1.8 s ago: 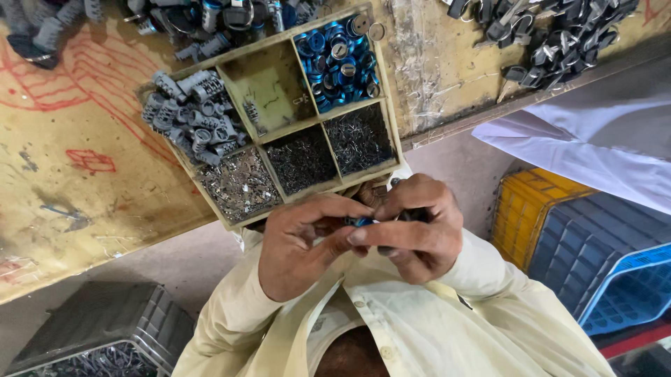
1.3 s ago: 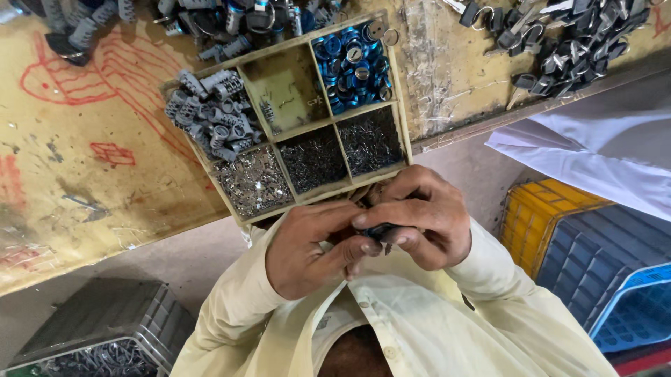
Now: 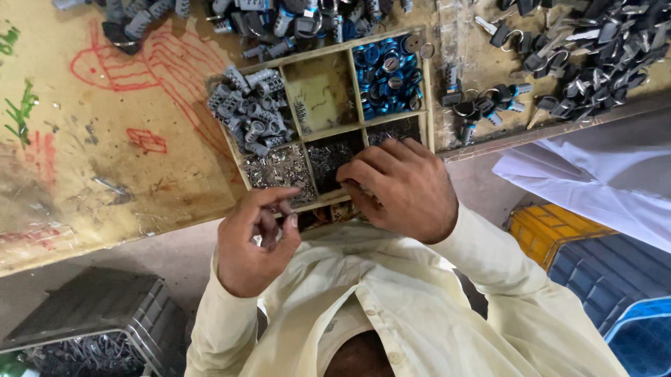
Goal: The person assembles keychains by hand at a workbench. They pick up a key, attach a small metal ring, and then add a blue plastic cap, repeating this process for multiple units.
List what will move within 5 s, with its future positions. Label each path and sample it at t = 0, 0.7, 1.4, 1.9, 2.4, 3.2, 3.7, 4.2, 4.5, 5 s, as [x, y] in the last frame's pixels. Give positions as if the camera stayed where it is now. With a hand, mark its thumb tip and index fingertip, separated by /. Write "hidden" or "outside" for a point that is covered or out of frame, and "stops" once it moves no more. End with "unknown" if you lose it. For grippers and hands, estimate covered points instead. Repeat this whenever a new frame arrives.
tiny metal lock shutter: [290, 209] [352, 192] [352, 192] [340, 202] [358, 199] [370, 196] [365, 189] [353, 188] [314, 212] [269, 205]
left hand: [291, 225]/[289, 201] [339, 200]/[343, 185] [341, 203]/[342, 185] [336, 207]/[335, 201] [349, 213]/[347, 201] [361, 199]/[371, 192] [352, 193]/[369, 185] [345, 198]/[354, 186] [314, 224]/[310, 210] [266, 213]/[258, 203]
right hand: [353, 188]/[348, 175] [372, 190]/[371, 185] [366, 194]/[373, 184] [366, 173]/[348, 167] [382, 172]/[383, 166] [378, 202]/[389, 198] [370, 192]/[383, 188] [361, 194]/[370, 192] [336, 219]/[322, 212] [286, 154]/[284, 144]

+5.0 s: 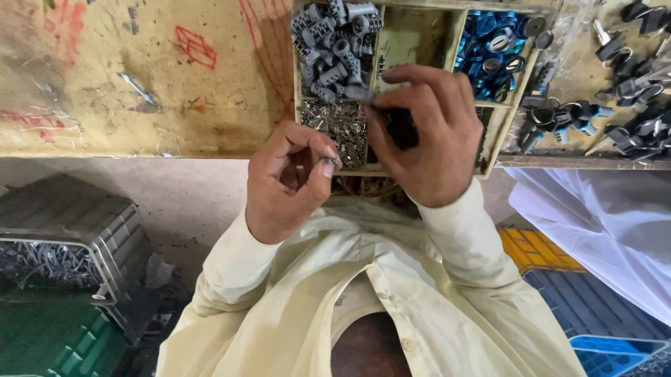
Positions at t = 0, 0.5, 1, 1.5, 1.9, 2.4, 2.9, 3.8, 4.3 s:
grey lock cylinder with blue cap and black key: [541, 87] [541, 87] [541, 87] [541, 87] [541, 87] [541, 87] [541, 87] [547, 123] hidden
bunch of lock cylinders with black keys: [562, 119] [562, 119] [562, 119] [562, 119] [562, 119] [562, 119] [562, 119] [619, 129] [664, 223]
grey lock cylinder: [356, 94] [411, 187] [394, 180] [415, 206] [413, 185] [424, 184] [427, 180] [463, 195] [461, 204]
blue lock cap: hidden hidden hidden hidden hidden [488, 101] [431, 174] [473, 198] [475, 209]
black-headed key with ring: hidden hidden hidden hidden hidden hidden hidden [580, 147] [516, 223]
tiny metal lock shutter: [332, 160] [398, 185] hidden hidden hidden hidden hidden hidden hidden
left hand: [327, 168]/[322, 154] [388, 191]/[386, 178] [391, 189]/[376, 172] [399, 217]/[417, 187] [401, 204]/[412, 177] [414, 200]/[429, 167] [412, 193]/[425, 164] [459, 209]/[480, 184] [463, 218]/[483, 196]
right hand: [372, 109]/[386, 97] [425, 188]/[441, 168] [412, 180]/[413, 173] [407, 214]/[426, 220] [507, 89]/[510, 84] [491, 107]/[499, 106] [442, 183]/[450, 167] [565, 142]/[586, 140] [510, 224]/[531, 212]

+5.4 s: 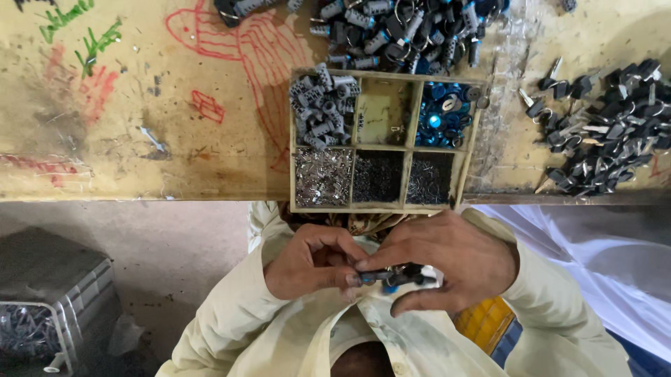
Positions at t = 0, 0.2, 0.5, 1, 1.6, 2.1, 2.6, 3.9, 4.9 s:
bunch of lock cylinders with black keys: [411, 278] [393, 262] hidden hidden hidden hidden hidden hidden hidden
grey lock cylinder: [369, 276] [364, 261] [377, 15] hidden hidden hidden hidden hidden hidden
blue lock cap: [384, 275] [373, 266] [388, 4] hidden hidden hidden hidden hidden hidden
black-headed key with ring: [399, 274] [387, 263] hidden hidden hidden hidden hidden hidden hidden
tiny metal lock shutter: hidden hidden hidden hidden hidden [343, 201] [356, 189] [385, 212] [392, 208]
left hand: [355, 276]/[361, 262] [354, 278]/[361, 239] [343, 240]/[343, 212] [331, 201]/[327, 193] [341, 203]/[345, 187] [332, 207]/[338, 199] [347, 195]/[357, 180] [365, 218]/[376, 204] [384, 215]/[388, 202]
right hand: [400, 305]/[375, 264] [410, 272]/[373, 270] [416, 74]/[396, 33] [386, 202]/[388, 187] [383, 202]/[387, 194] [379, 206]/[382, 195] [378, 208]/[382, 196] [393, 217]/[400, 207] [399, 217]/[406, 206]

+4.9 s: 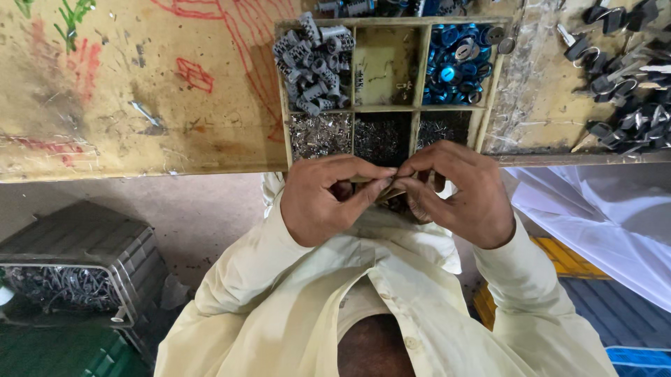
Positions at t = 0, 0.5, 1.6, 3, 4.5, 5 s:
grey lock cylinder: hidden hidden hidden [380, 179] [403, 182] [409, 213]
blue lock cap: hidden hidden hidden hidden [418, 182] [416, 217]
tiny metal lock shutter: [393, 177] [395, 185] [370, 179] [371, 177] hidden hidden
left hand: [383, 186]/[387, 171] [384, 189]/[392, 181] [367, 188]/[370, 180] [371, 191]/[359, 176] [392, 194]/[404, 164] [410, 233]/[421, 206]
right hand: [402, 185]/[410, 173] [440, 159]/[447, 157] [380, 180]/[382, 183] [392, 176]/[392, 164] [424, 188]/[439, 174] [429, 218]/[438, 201]

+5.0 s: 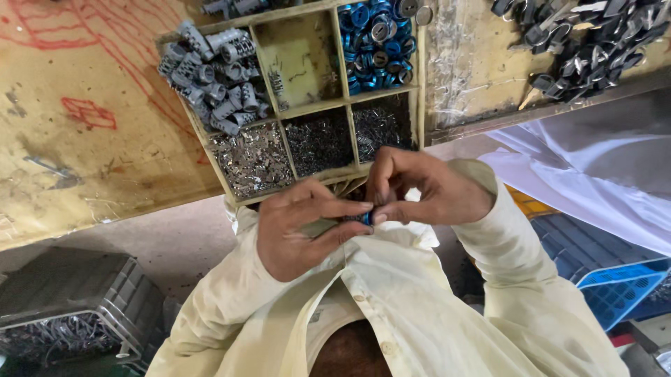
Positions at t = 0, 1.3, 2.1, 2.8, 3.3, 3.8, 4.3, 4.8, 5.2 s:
grey lock cylinder: [355, 218] [329, 225] [443, 58] stops
blue lock cap: [367, 218] [345, 222] [449, 70] stops
black-headed key with ring: hidden [353, 228] [463, 77] stops
tiny metal lock shutter: hidden hidden hidden [260, 190] [328, 173] [338, 179] [330, 186] [325, 181] [337, 205]
left hand: [361, 239]/[365, 210] [338, 243]/[344, 221] [249, 198]/[243, 188] [255, 191]/[245, 182] [305, 191]/[310, 174] [323, 189]/[329, 171] [316, 197]/[324, 179] [316, 194]/[312, 172] [332, 209]/[335, 195]
right hand: [378, 217]/[384, 197] [353, 235]/[354, 229] [313, 165]/[303, 157] [298, 166]/[293, 154] [344, 170]/[346, 159] [353, 184]/[351, 175] [346, 190]/[346, 177] [338, 186]/[342, 172] [361, 146]/[368, 141]

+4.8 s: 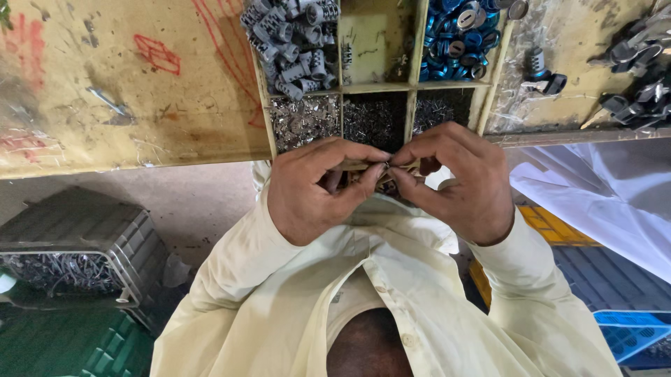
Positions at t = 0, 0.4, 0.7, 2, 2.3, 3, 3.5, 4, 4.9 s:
grey lock cylinder: hidden hidden hidden hidden hidden [347, 146] [397, 182] [387, 154] [397, 163]
tiny metal lock shutter: [387, 163] [395, 190] [407, 171] [407, 151] [367, 169] [333, 173] [384, 182] hidden hidden
left hand: [376, 175]/[377, 152] [390, 193]/[395, 180] [397, 179]/[399, 164] [395, 155]/[411, 152] [364, 184]/[359, 171] [325, 186]/[320, 170] [377, 191]/[370, 176] [377, 178]/[368, 154] [386, 182]/[398, 144]
right hand: [395, 172]/[406, 158] [425, 136]/[436, 132] [447, 141]/[456, 133] [415, 157]/[430, 155] [380, 176]/[396, 167] [358, 153]/[360, 132] [403, 179]/[409, 165] [404, 165]/[406, 151] [430, 150]/[445, 136]

